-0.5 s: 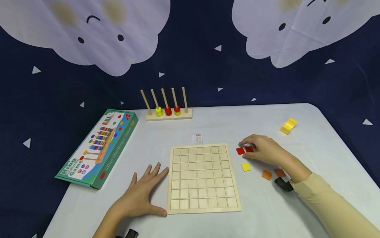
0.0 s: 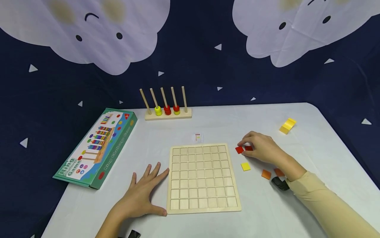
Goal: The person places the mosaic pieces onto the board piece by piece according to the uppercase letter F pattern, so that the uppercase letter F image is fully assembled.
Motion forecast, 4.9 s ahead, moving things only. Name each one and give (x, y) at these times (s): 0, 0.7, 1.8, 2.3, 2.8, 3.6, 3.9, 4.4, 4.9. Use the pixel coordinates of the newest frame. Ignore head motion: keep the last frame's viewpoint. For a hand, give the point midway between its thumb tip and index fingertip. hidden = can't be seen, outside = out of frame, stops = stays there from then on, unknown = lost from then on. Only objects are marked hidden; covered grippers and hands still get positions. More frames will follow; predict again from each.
red square tile: (239, 150) (240, 149) (219, 148) (206, 151) (196, 153) (192, 157) stops
right hand: (241, 151) (241, 150) (221, 149) (208, 152) (198, 155) (194, 159) stops

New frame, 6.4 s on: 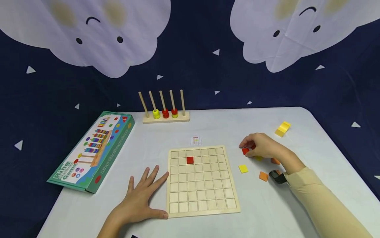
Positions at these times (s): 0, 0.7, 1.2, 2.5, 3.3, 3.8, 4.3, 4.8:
red square tile: (245, 151) (239, 147) (238, 147) (231, 144) (219, 149) (210, 154) (201, 158) (199, 159)
right hand: (243, 152) (237, 150) (240, 149) (233, 146) (221, 150) (213, 155) (203, 159) (201, 160)

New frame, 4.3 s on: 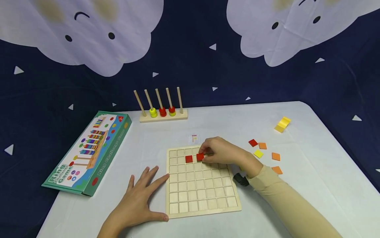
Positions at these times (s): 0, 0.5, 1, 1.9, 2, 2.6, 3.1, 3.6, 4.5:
right hand: (202, 158) (200, 159) (199, 160) (205, 154) (209, 153) (235, 143) (243, 142) (248, 144) (255, 144)

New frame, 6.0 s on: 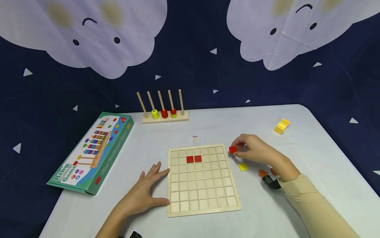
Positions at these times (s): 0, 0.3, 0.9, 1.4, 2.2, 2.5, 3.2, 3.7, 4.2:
red square tile: (233, 150) (223, 153) (212, 154) (206, 157) stops
right hand: (234, 152) (224, 155) (213, 157) (208, 159) (207, 159) (206, 160) (206, 159) (209, 159) (238, 146)

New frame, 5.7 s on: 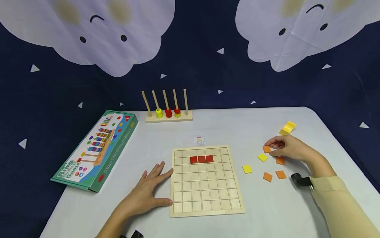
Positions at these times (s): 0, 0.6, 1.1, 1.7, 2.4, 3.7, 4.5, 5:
orange square tile: (267, 149) (267, 149) (266, 148) (261, 146) (237, 150) (205, 162) (196, 166) (195, 167)
right hand: (269, 150) (269, 150) (268, 150) (263, 148) (240, 152) (209, 164) (199, 168) (198, 168)

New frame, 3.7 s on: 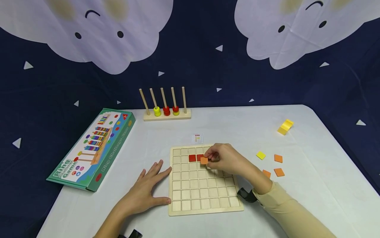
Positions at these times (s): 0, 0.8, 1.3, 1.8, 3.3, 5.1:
orange square tile: (204, 161) (195, 165) stops
right hand: (208, 162) (198, 167) (197, 167) (195, 166) (201, 166) (264, 177)

